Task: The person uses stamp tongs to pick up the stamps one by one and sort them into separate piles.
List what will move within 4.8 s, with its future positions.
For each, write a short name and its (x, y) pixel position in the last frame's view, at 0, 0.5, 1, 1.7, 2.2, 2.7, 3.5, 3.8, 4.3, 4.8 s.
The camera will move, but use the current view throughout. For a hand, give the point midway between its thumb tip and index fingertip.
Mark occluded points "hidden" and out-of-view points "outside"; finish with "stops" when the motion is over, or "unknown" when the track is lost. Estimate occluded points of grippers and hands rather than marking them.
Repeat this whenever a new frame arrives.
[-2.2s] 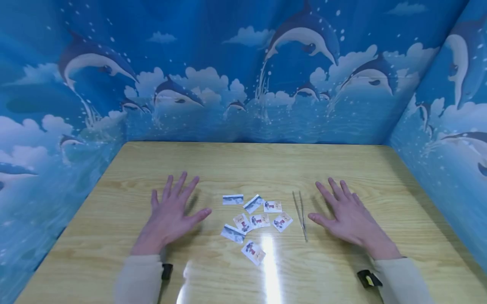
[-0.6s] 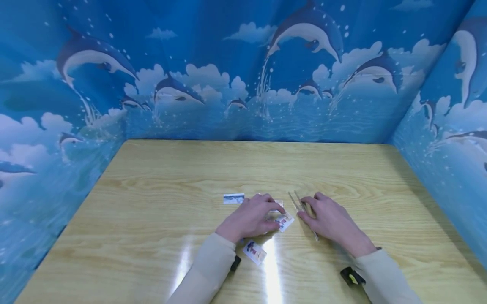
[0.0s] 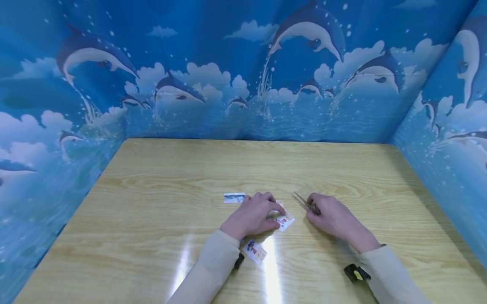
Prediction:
metal stamp tongs: (310, 207) (320, 205) (315, 216) (312, 218) (311, 217) (317, 217) (329, 209) (333, 203) (340, 193) (347, 183)
white stamp with cartoon figures: (285, 220) (285, 221) (284, 221) (285, 221) (285, 220) (288, 219) (300, 208) (304, 199) (312, 183) (321, 172)
left hand: (282, 221) (283, 220) (283, 220) (283, 220) (282, 219) (277, 213) (269, 205) stops
right hand: (308, 209) (317, 207) (310, 217) (307, 220) (308, 220) (312, 221) (325, 212) (330, 205) (338, 192) (346, 183)

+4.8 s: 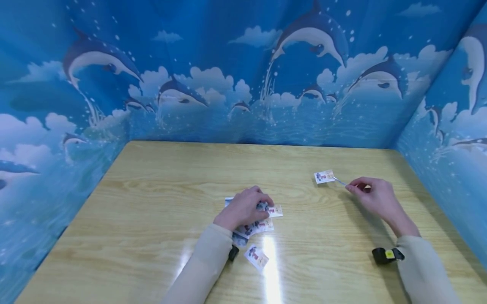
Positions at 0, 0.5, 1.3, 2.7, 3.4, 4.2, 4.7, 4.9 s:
metal stamp tongs: (350, 187) (351, 185) (351, 184) (320, 206) (310, 212) (301, 214) stops
right hand: (349, 188) (350, 185) (349, 185) (320, 209) (309, 216) (300, 218) stops

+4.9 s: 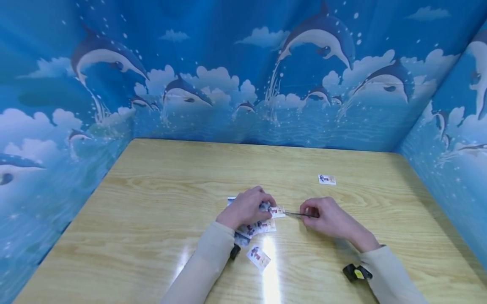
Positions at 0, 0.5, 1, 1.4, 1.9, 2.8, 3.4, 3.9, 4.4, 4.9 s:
metal stamp tongs: (304, 215) (311, 213) (321, 209) (330, 204) (340, 200) (344, 189) (344, 189) (343, 190) (342, 197) (338, 202)
white stamp with cartoon figures: (277, 212) (282, 208) (292, 200) (300, 193) (312, 186) (323, 174) (323, 173) (321, 178) stops
left hand: (274, 211) (272, 209) (268, 209) (267, 220) (267, 223) stops
right hand: (303, 219) (309, 217) (319, 212) (327, 207) (339, 202) (345, 191) (342, 188) (342, 191) (341, 198) (338, 204)

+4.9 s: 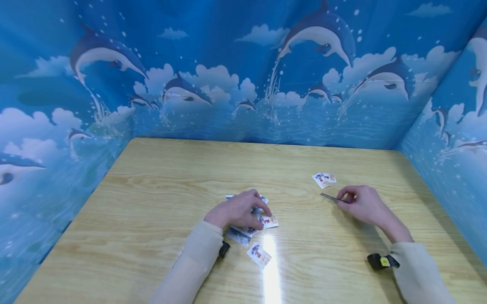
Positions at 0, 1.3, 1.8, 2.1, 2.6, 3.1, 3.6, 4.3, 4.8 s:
metal stamp tongs: (339, 200) (313, 214) (304, 218) (299, 220) (298, 219) (295, 220) (297, 219) (311, 216) (326, 212)
white stamp with cartoon figures: (269, 221) (269, 221) (269, 221) (270, 221) (270, 221) (270, 221) (270, 221) (284, 213) (297, 205)
right hand: (338, 202) (313, 219) (304, 222) (299, 224) (297, 223) (295, 224) (296, 223) (313, 221) (325, 215)

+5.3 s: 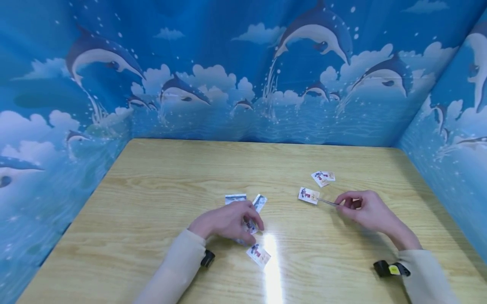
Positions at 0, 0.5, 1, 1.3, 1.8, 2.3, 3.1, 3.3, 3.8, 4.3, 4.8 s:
metal stamp tongs: (337, 205) (343, 204) (350, 199) (354, 196) (358, 196) (354, 205) (329, 214) (323, 220) (314, 227) (303, 234) (294, 236)
white stamp with cartoon figures: (308, 196) (314, 193) (320, 187) (326, 183) (332, 183) stops
white stamp with cartoon figures: (259, 255) (259, 255) (264, 242) stops
left hand: (258, 238) (255, 250) (258, 240) stops
right hand: (337, 208) (342, 205) (346, 200) (351, 197) (356, 196) (353, 205) (329, 217) (324, 221) (314, 229) (305, 236) (296, 238)

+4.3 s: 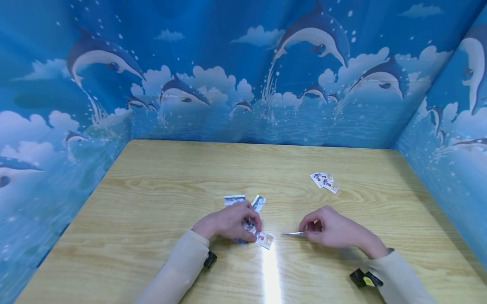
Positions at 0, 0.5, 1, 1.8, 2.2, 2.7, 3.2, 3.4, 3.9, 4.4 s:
metal stamp tongs: (302, 234) (293, 236) (292, 235) (298, 233) (304, 229) (315, 221) (328, 213) (335, 211) (342, 202) (348, 199)
white stamp with cartoon figures: (263, 240) (263, 240) (263, 239) (268, 234) (275, 229) (284, 219) (298, 207) (303, 203) (313, 193) (320, 188)
left hand: (256, 238) (256, 238) (257, 238) (257, 229) (250, 223) (244, 222) stops
right hand: (304, 236) (295, 238) (293, 239) (301, 236) (307, 231) (318, 223) (330, 215) (336, 212) (345, 204) (350, 200)

